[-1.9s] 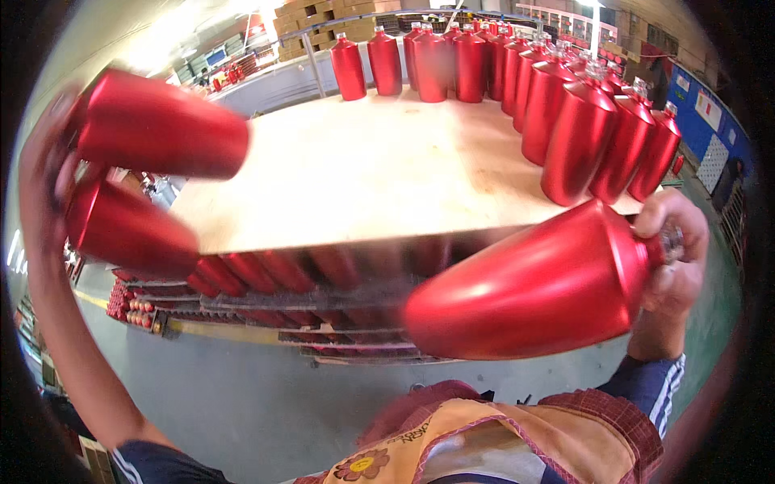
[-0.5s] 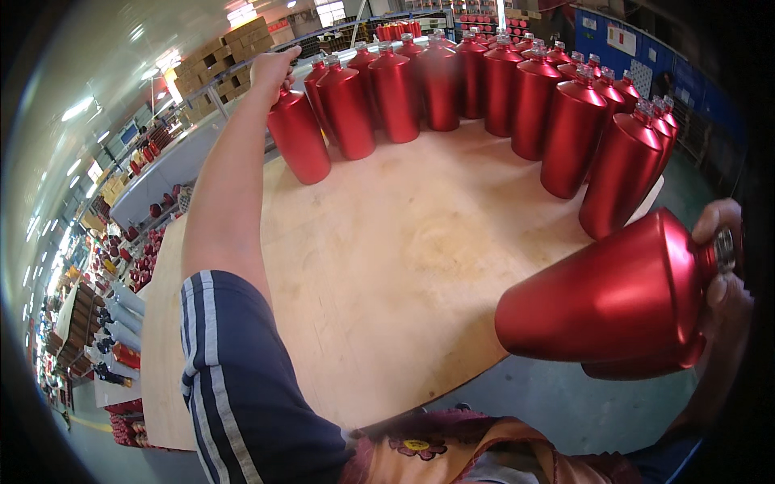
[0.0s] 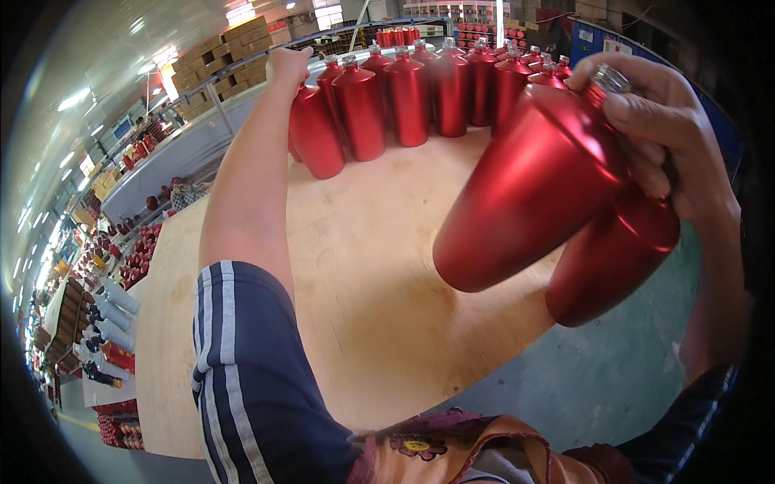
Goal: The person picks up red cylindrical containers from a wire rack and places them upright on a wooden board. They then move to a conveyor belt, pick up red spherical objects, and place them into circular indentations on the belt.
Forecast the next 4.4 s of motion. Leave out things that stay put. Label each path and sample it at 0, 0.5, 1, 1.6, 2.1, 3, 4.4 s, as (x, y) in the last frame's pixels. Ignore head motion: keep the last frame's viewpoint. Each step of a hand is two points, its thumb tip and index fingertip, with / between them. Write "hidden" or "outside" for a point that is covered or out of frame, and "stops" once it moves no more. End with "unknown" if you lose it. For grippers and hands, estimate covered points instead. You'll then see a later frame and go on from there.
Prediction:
red metallic bottle: (316, 131) (315, 112) (315, 112) (315, 112) hidden hidden hidden
red metallic bottle: (527, 188) (406, 138) (378, 153) (380, 145) (412, 117) hidden hidden
red metallic bottle: (612, 254) (503, 164) (477, 112) (467, 106) (464, 107) hidden hidden
left hand: (311, 50)/(307, 64) (384, 115)/(400, 64) (385, 145)/(368, 106) (395, 131)/(375, 97) (423, 97)/(404, 89) (626, 317)/(622, 319) (578, 157)/(577, 160)
right hand: (606, 98)/(579, 86) (419, 70)/(421, 76) (429, 31)/(428, 31) (431, 35)/(440, 43) (641, 105)/(639, 72) (683, 265)/(685, 252) (617, 144)/(615, 143)

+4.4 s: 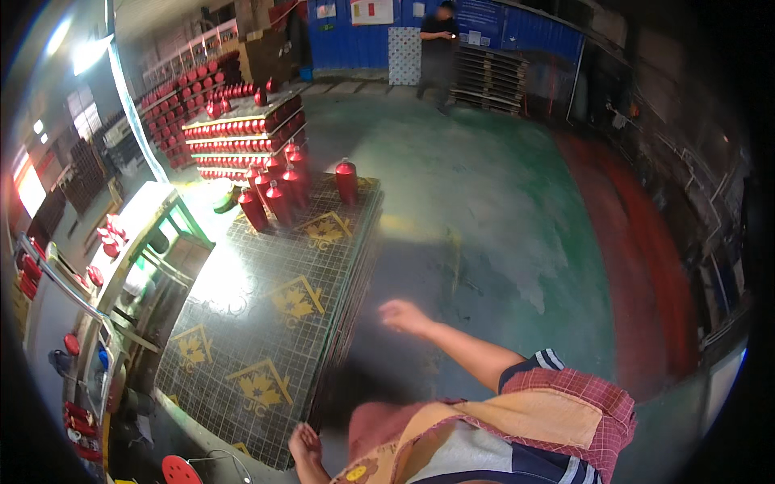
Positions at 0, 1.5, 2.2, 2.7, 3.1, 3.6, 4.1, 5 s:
red metallic bottle: (279, 203) (293, 168) (349, 273) outside outside hidden hidden hidden
red metallic bottle: hidden hidden (382, 310) (534, 474) outside hidden hidden hidden
red metallic bottle: hidden (300, 165) (334, 216) (407, 482) hidden hidden hidden hidden
red metallic bottle: (346, 183) (315, 154) (364, 193) (415, 455) hidden hidden hidden hidden
left hand: (297, 425)/(299, 423) (298, 184)/(292, 183) (356, 291)/(345, 293) outside outside unknown
right hand: (384, 319)/(379, 309) (299, 166)/(297, 164) (342, 204)/(334, 201) (397, 467)/(385, 475) unknown

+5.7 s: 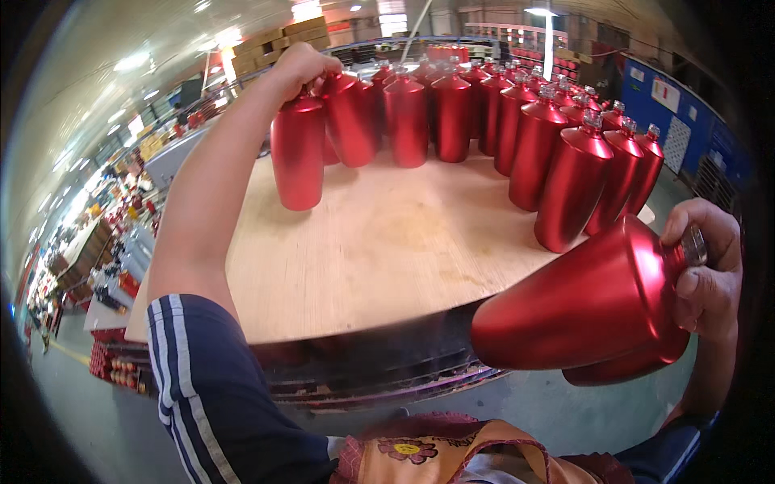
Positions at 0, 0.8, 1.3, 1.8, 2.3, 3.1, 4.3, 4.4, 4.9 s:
red metallic bottle: (350, 119) (340, 124) (337, 125) (337, 128) (311, 125) hidden hidden hidden hidden
red metallic bottle: (298, 151) (316, 150) (314, 144) (316, 147) (318, 142) hidden hidden hidden hidden
red metallic bottle: (581, 302) (509, 276) (453, 237) (421, 205) (350, 146) (304, 153) hidden hidden hidden
red metallic bottle: (630, 361) (559, 344) (516, 295) (491, 255) (427, 165) (370, 140) hidden hidden hidden
left hand: (341, 69)/(330, 77) (358, 73)/(346, 84) (343, 77)/(339, 75) (364, 86)/(359, 82) (317, 97)/(315, 97) (318, 149)/(316, 117) unknown
right hand: (679, 276)/(666, 232) (590, 250)/(595, 214) (513, 189)/(525, 167) (453, 139)/(466, 130) (350, 71)/(366, 83) (314, 68)/(330, 74) (738, 245)/(744, 226) (723, 267)/(731, 247) (692, 267)/(696, 258)

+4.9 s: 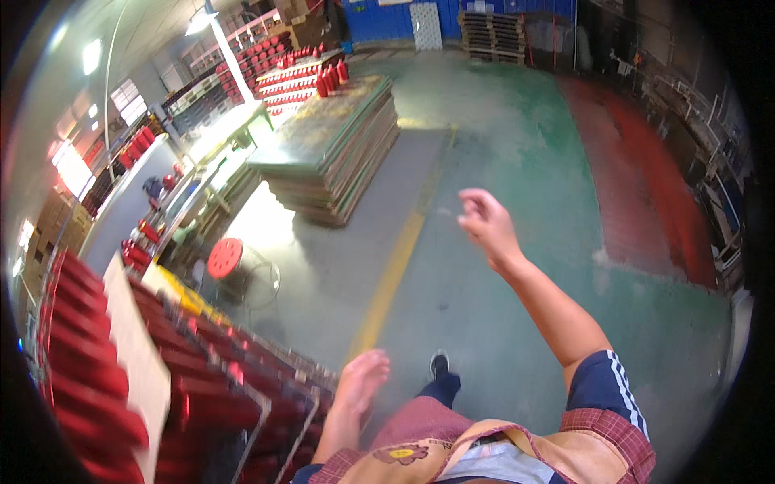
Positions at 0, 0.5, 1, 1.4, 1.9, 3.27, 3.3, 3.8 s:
red metallic bottle: hidden hidden (322, 86) (322, 86) (319, 90) hidden hidden (344, 86)
left hand: (376, 358)/(381, 353) (355, 155)/(359, 156) (337, 141)/(339, 142) (317, 101)/(317, 103) (317, 86)/(313, 88) (330, 75)/(328, 79) stops
right hand: (461, 223)/(461, 199) (539, 192)/(540, 192) (397, 98)/(396, 99) (374, 70)/(375, 70) (340, 70)/(338, 67) (331, 77)/(330, 78) (331, 77)/(329, 77) (341, 73)/(338, 73)

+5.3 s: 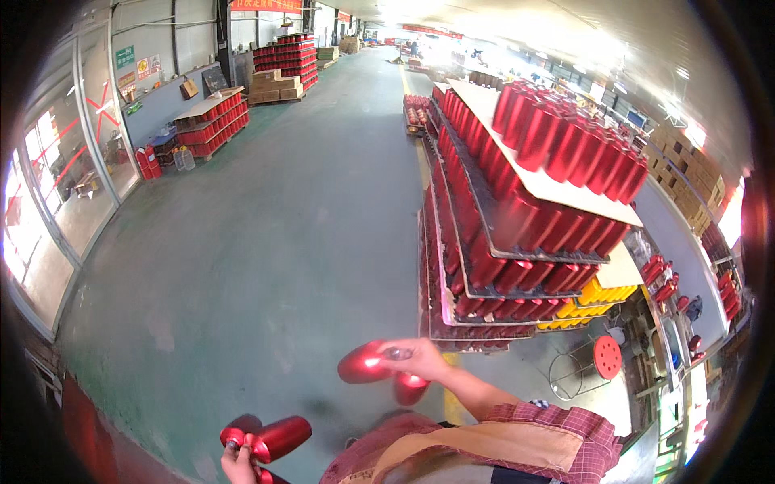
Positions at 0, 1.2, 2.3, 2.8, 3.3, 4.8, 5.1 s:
red metallic bottle: (269, 478) (345, 96) (476, 62) (483, 67) (483, 68) (508, 88) (507, 92)
red metallic bottle: (280, 438) (364, 109) (500, 84) (501, 90) (501, 89) (516, 100) (518, 101)
red metallic bottle: (240, 432) (375, 92) (485, 86) (489, 90) (487, 91) (517, 101) (519, 102)
red metallic bottle: (368, 362) (411, 110) (485, 66) (508, 83) (507, 80) (530, 111) (532, 110)
red metallic bottle: (411, 386) (410, 126) (507, 106) (537, 127) (563, 137) hidden hidden
left hand: (241, 442)/(244, 433) (358, 85)/(363, 84) (500, 61)/(500, 64) (503, 67)/(508, 71) (501, 69)/(503, 72) (532, 85)/(531, 86) (531, 84)/(530, 87)
right hand: (384, 362)/(379, 351) (425, 123)/(433, 121) (522, 67)/(524, 74) (547, 91)/(547, 97) (574, 95)/(574, 101) (535, 111)/(552, 109) (533, 111)/(550, 116)

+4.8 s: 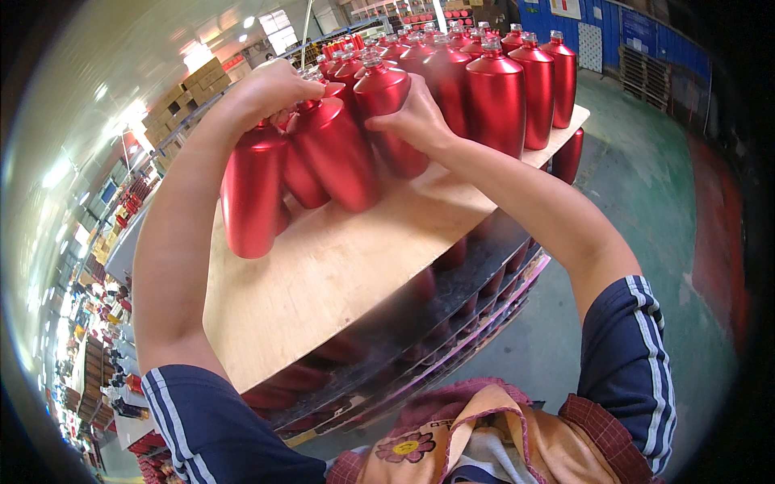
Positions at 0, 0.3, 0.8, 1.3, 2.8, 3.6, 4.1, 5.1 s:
red metallic bottle: (252, 191) (268, 199) (276, 191) (366, 154) (206, 252) (226, 232) hidden hidden
red metallic bottle: (300, 175) (305, 169) (285, 143) hidden (161, 304) (208, 275) (357, 201) hidden
red metallic bottle: (335, 155) (337, 154) (273, 192) (273, 192) (273, 192) (273, 192) hidden hidden
red metallic bottle: (392, 121) (390, 118) (393, 122) (468, 86) (468, 86) hidden hidden hidden
red metallic bottle: (495, 103) (495, 103) (495, 103) (495, 103) (453, 140) (380, 188) (502, 91) hidden
left hand: (315, 92)/(300, 104) (313, 93)/(298, 111) (266, 77)/(263, 100) (425, 38)/(415, 18) (149, 189)/(163, 187) (155, 187)/(166, 182) (281, 449)/(299, 438) (620, 106)/(621, 110)
right hand: (366, 124)/(390, 80) (364, 128)/(402, 92) (374, 127)/(411, 92) (559, 30)/(571, 11) (448, 48)/(421, 51) (377, 151)/(379, 108) (632, 199)/(629, 178) (678, 270)/(679, 271)

